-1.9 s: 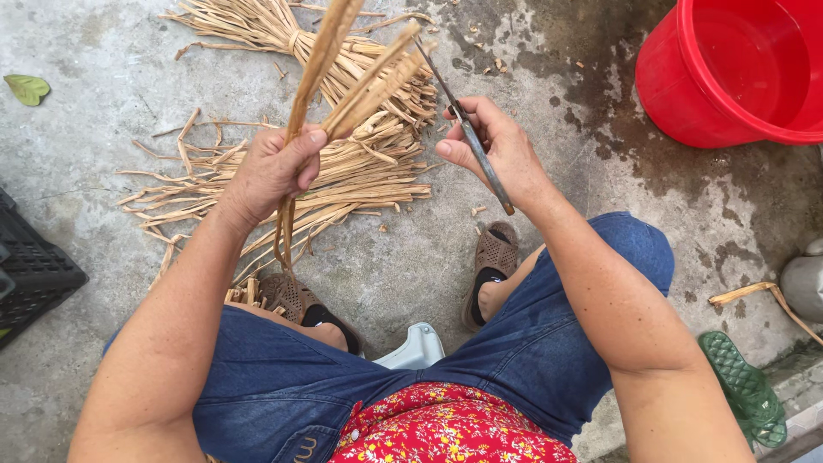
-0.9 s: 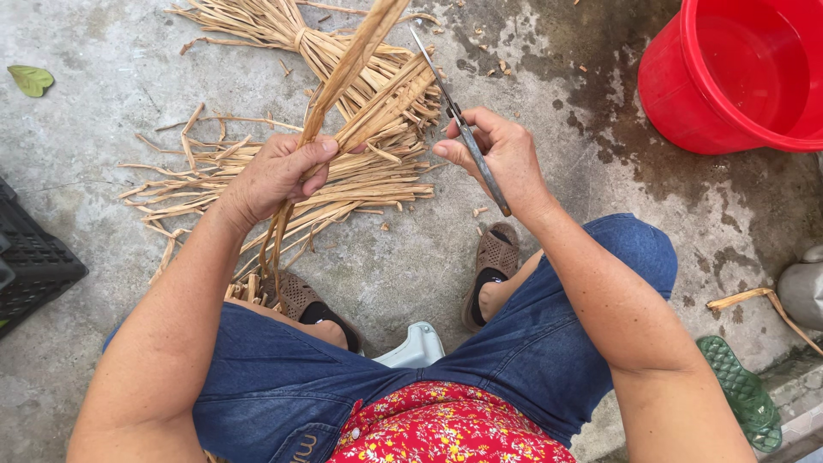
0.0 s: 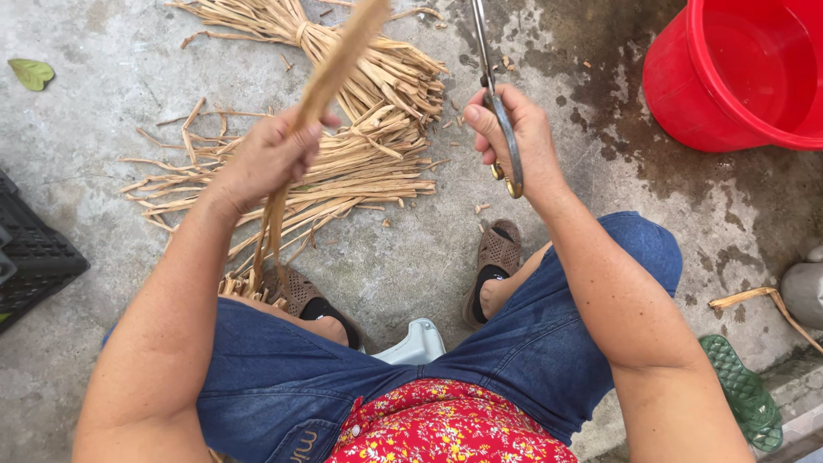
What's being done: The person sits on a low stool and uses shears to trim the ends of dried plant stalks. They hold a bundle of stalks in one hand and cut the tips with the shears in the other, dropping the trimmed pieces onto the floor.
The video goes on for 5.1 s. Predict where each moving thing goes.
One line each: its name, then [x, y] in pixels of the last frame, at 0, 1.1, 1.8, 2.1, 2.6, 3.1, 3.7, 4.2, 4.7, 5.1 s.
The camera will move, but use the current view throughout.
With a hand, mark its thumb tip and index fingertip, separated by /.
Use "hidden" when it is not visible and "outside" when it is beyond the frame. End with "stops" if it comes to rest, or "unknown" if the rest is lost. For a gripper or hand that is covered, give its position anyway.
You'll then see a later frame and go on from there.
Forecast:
metal shears: [492, 96] [454, 124] [472, 98] [451, 131] [452, 120] [480, 98] [592, 85] [597, 81] [614, 122] [630, 150]
handful of dried stalks: [298, 129] [91, 82] [90, 84] [89, 90] [111, 95] [60, 129] [43, 377] hidden hidden hidden
left hand: [321, 127]/[335, 133] outside outside outside outside outside [71, 315]/[67, 321] [182, 328]/[154, 313] [255, 142]/[238, 148] [361, 203]/[354, 190]
right hand: [465, 108]/[470, 111] [443, 136]/[440, 140] [464, 103]/[455, 124] [449, 127]/[438, 150] [451, 115]/[439, 146] [486, 87]/[462, 118] [617, 63]/[595, 74] [630, 66]/[612, 73] [663, 92]/[639, 101] [687, 119]/[657, 127]

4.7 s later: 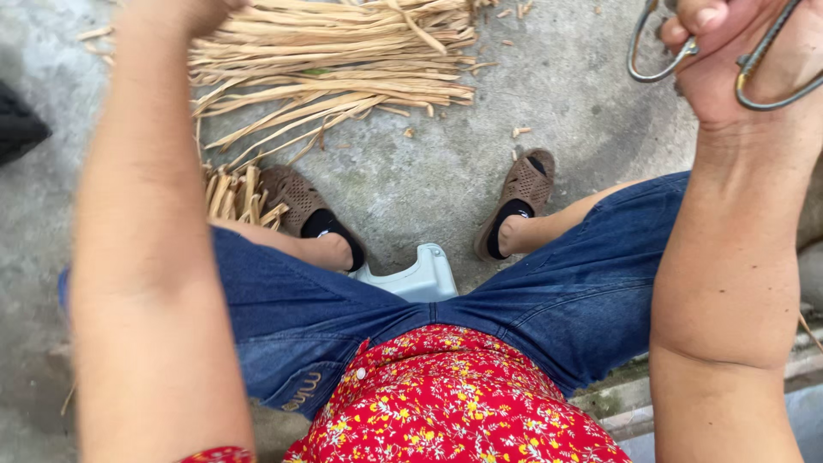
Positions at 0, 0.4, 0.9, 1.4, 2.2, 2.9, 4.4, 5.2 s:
metal shears: [714, 39] [723, 81] [727, 98] [769, 57] outside outside outside outside
handful of dried stalks: hidden hidden [337, 93] [372, 66] outside outside outside outside
left hand: [240, 2]/[217, 8] [366, 107]/[360, 89] [358, 94]/[357, 87] [400, 67]/[402, 46] outside outside [321, 11]/outside outside
right hand: [799, 1]/[762, 11] [818, 46]/[773, 53] outside/[784, 80] outside/[815, 18] outside [520, 18]/outside [516, 28]/outside outside

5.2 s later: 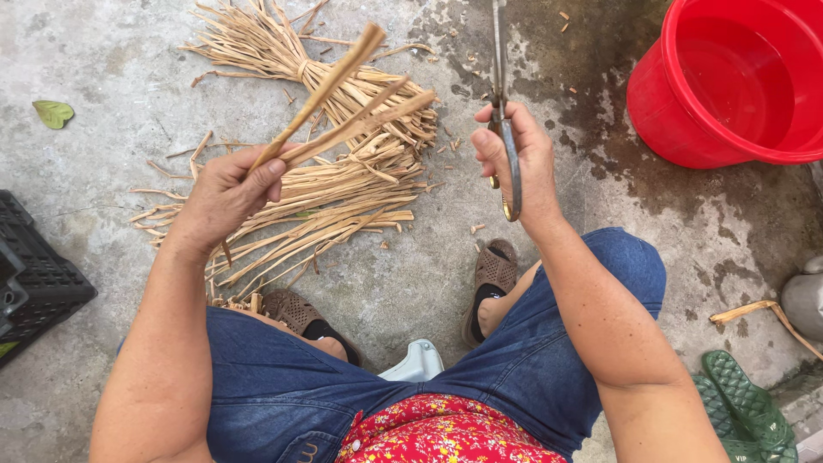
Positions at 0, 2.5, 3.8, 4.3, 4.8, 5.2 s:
metal shears: [499, 109] hidden [437, 199] [415, 184] [437, 166] [482, 125]
handful of dried stalks: [270, 159] [93, 380] hidden [89, 176] [130, 351] [152, 445]
left hand: [281, 165]/[298, 152] [97, 344]/[99, 335] unknown

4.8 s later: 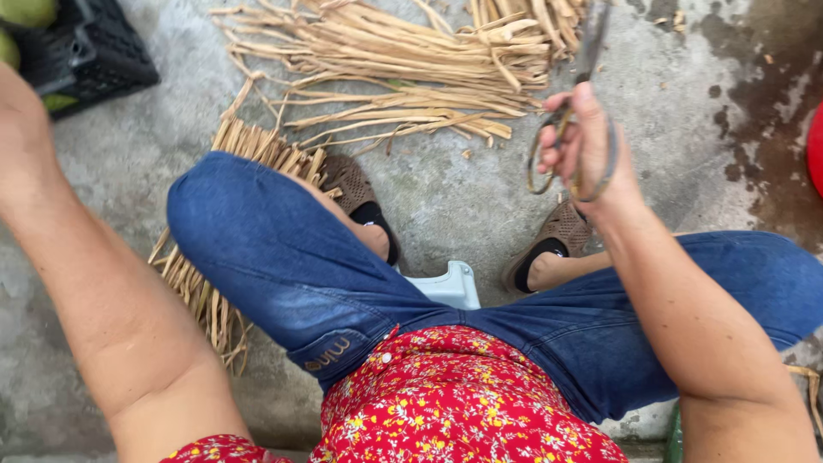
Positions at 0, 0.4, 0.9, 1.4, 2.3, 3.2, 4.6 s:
metal shears: [579, 100] [665, 68] [715, 109] [761, 115] [780, 90] [721, 24] [686, 31]
handful of dried stalks: [172, 179] [173, 272] hidden hidden hidden hidden hidden
handful of dried stalks: hidden hidden hidden hidden [435, 95] [498, 80] [511, 126]
right hand: [588, 86]/[553, 109] [703, 62]/[635, 84] [790, 57]/[725, 87] outside/[775, 97] outside/[783, 85] [642, 37]/[672, 13] [603, 63]/[642, 31]

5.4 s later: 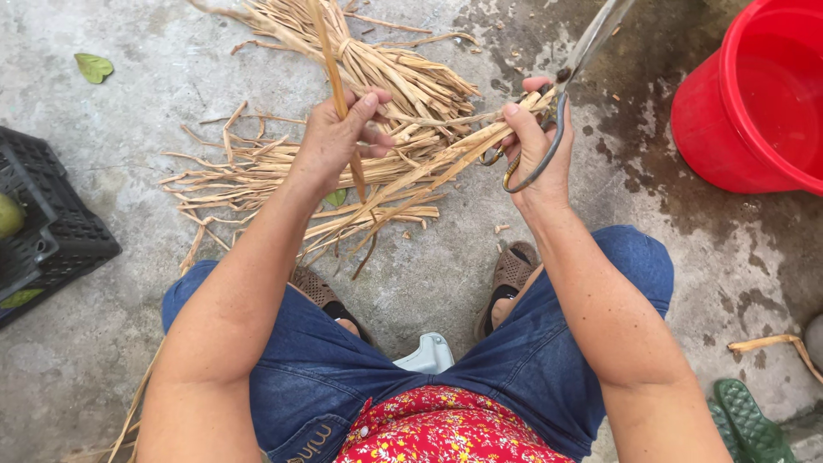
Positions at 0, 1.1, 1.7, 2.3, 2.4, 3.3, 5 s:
metal shears: [561, 85] [536, 86] [547, 82] [571, 87] [564, 100] [495, 135] [461, 165]
handful of dried stalks: [424, 170] [440, 159] [440, 193] [370, 139] [360, 136] [363, 147] [165, 87]
left hand: [373, 98]/[386, 104] [441, 154]/[433, 136] [463, 222]/[454, 208] [404, 151]/[394, 145] [390, 141]/[376, 128] [379, 152]/[369, 147] [38, 52]/[73, 46]
right hand: [512, 107]/[530, 85] [486, 121]/[505, 92] [493, 119]/[515, 89] [532, 104]/[547, 78] [524, 126]/[534, 95] [469, 170]/[486, 132] [456, 171]/[444, 180]

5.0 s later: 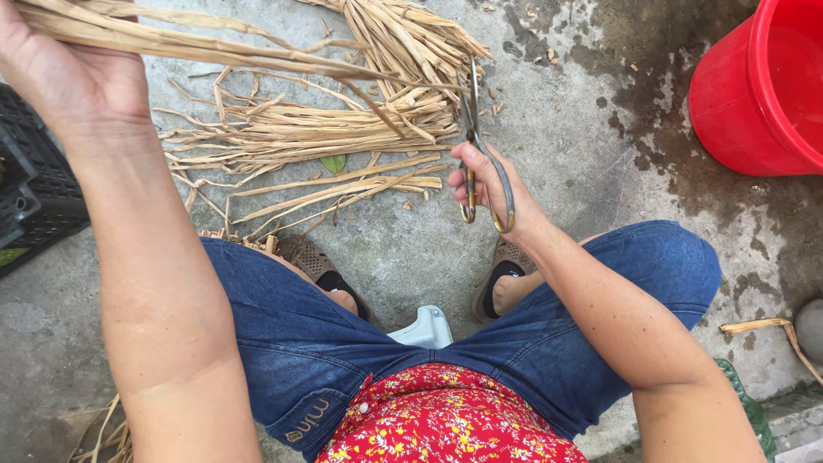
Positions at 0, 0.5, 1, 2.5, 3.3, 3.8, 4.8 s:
metal shears: [473, 141] [486, 137] [527, 103] [614, 99] [626, 73] [604, 77] [595, 77]
handful of dried stalks: [148, 39] [56, 198] outside hidden hidden hidden hidden
handful of dried stalks: [354, 186] [354, 186] [354, 186] [354, 186] [356, 189] [331, 48] [460, 106]
right hand: [468, 149]/[454, 157] [482, 130]/[466, 146] [532, 108]/[513, 119] [659, 75]/[621, 91] [643, 74]/[604, 92] [625, 61]/[592, 80] [537, 116]/[560, 73]

